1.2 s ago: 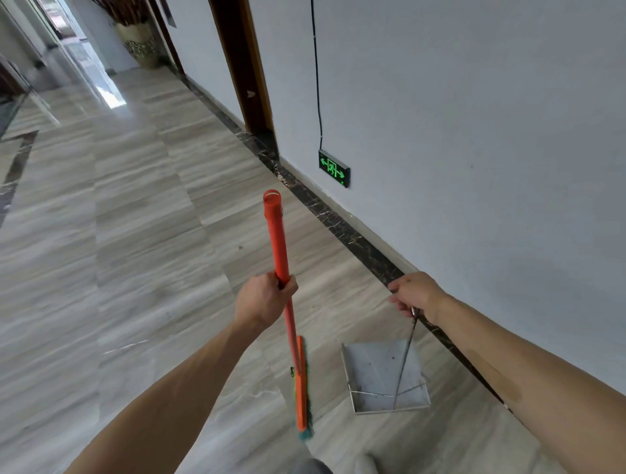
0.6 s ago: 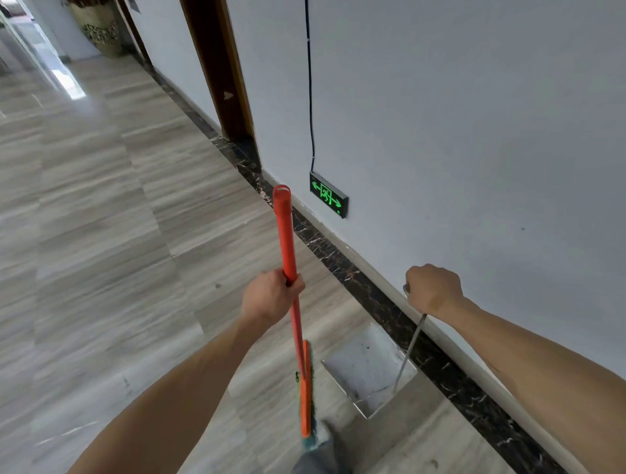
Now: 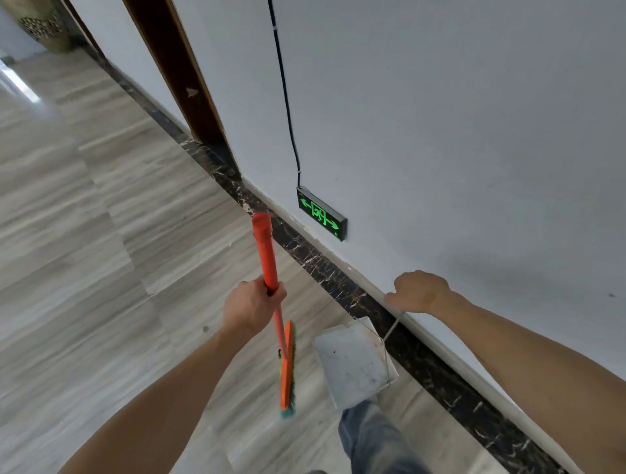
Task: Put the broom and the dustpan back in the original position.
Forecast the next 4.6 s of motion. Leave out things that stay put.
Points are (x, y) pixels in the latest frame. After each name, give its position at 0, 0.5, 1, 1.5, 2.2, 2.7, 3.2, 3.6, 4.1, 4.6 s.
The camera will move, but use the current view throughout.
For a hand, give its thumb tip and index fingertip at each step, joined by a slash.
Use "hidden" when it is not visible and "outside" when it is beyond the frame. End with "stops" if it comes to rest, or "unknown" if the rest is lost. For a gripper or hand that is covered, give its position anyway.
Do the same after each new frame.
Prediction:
orange broom: (278, 318) (298, 254) (295, 239) (292, 234) (298, 234) (313, 226) (350, 225) (378, 235) (402, 230) (417, 224)
long-handled metal dustpan: (357, 362) (369, 317) (372, 314) (374, 309) (375, 308) (383, 313) stops
left hand: (283, 282)/(275, 300) (301, 236)/(293, 249) (297, 231)/(294, 237) (295, 229)/(293, 234) (300, 230)/(299, 234) (319, 229)/(316, 231) (361, 223)/(352, 226) (384, 236)/(381, 238) (410, 235)/(405, 237) (434, 213)/(430, 216)
right hand: (394, 295)/(406, 303) (386, 269)/(384, 272) (396, 274)/(391, 278) (395, 267)/(392, 270) (402, 265)/(398, 263) (385, 276)/(389, 261) (387, 245)/(390, 239) (400, 201)/(404, 186) (420, 195)/(421, 197) (447, 183)/(441, 196)

